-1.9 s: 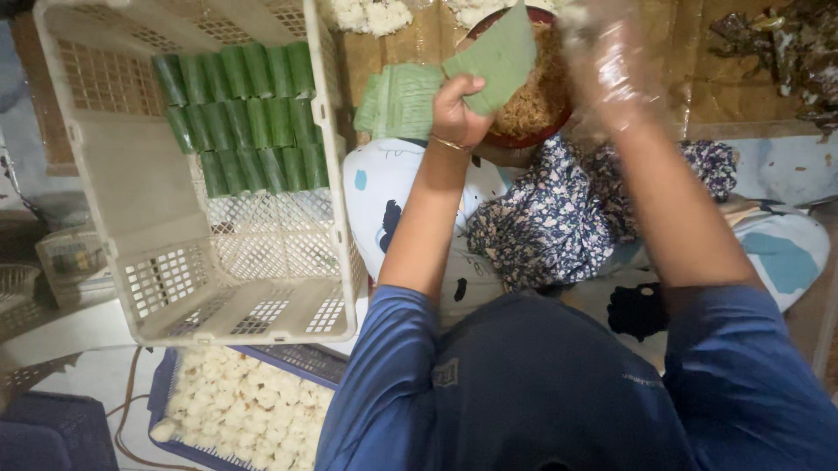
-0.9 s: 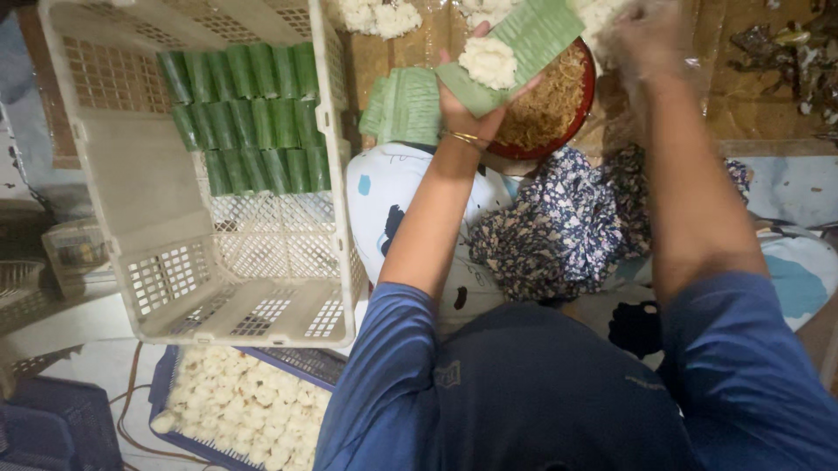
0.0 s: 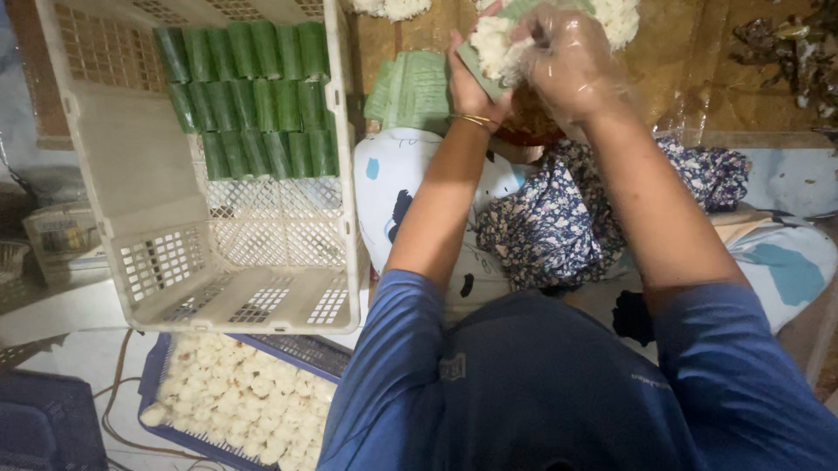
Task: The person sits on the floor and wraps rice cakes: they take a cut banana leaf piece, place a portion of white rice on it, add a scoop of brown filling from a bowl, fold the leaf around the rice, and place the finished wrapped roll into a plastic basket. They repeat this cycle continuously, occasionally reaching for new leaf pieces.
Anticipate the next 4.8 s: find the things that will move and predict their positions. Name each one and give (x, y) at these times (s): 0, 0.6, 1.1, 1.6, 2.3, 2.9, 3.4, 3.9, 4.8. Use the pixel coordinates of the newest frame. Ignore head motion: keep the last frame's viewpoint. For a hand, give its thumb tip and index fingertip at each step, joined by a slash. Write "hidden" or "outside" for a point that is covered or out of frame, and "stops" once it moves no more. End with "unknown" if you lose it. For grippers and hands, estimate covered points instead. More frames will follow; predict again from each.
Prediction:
banana leaf piece: (504, 33) (504, 37) (526, 39) (533, 28) (542, 35) (519, 53) (548, 53) (499, 26) (506, 24)
white rice portion: (495, 46) (476, 44) (493, 51) (505, 52) (511, 77) (506, 68) hidden hidden (522, 50)
left hand: (455, 26)/outside (433, 36)/(472, 11) (443, 36)/(489, 18) (463, 32)/(506, 36) (479, 34)/(514, 37) (469, 27)/(491, 35) (488, 25)/(491, 17) (488, 32)/(477, 29) (494, 35)/(491, 17)
right hand: (516, 60)/(515, 44) (580, 28)/(596, 19) (534, 110)/(533, 98) (535, 61)/(530, 51) (523, 64)/(511, 52) (521, 68)/(508, 31) (507, 75)/(504, 70) (561, 31)/(563, 19) (551, 51)/(544, 40)

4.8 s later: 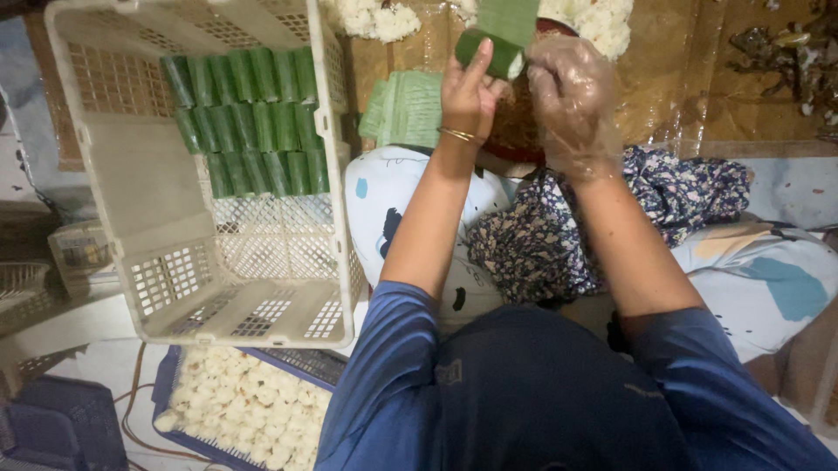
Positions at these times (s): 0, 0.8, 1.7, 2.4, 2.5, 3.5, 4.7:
banana leaf piece: (498, 39) (517, 47) (522, 115) (540, 69) (545, 69) (522, 106) (518, 54)
white rice portion: (515, 64) hidden hidden (500, 86) (500, 86) (517, 99) hidden
left hand: (486, 51)/(483, 33) (513, 73)/(495, 44) (483, 88)/(516, 83) (451, 53)/(505, 64) (457, 50)/(505, 61) (477, 48)/(531, 65) (501, 60)/(501, 42)
right hand: (537, 69)/(529, 58) (515, 84)/(522, 52) (537, 85)/(523, 93) (589, 66)/(607, 6) (611, 49)/(625, 14) (538, 67)/(526, 39) (508, 100)/(518, 76)

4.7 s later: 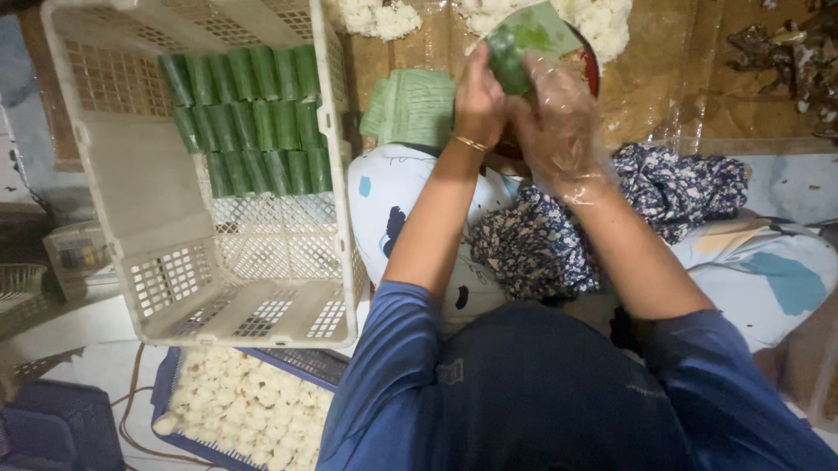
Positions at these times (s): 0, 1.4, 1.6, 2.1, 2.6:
banana leaf piece: (519, 52) (200, 169) (208, 171) (214, 165) (217, 158)
left hand: (502, 59)/(501, 41) (193, 159)/(172, 152) (215, 176)/(183, 168) (208, 165)/(190, 159) (215, 137)/(177, 157)

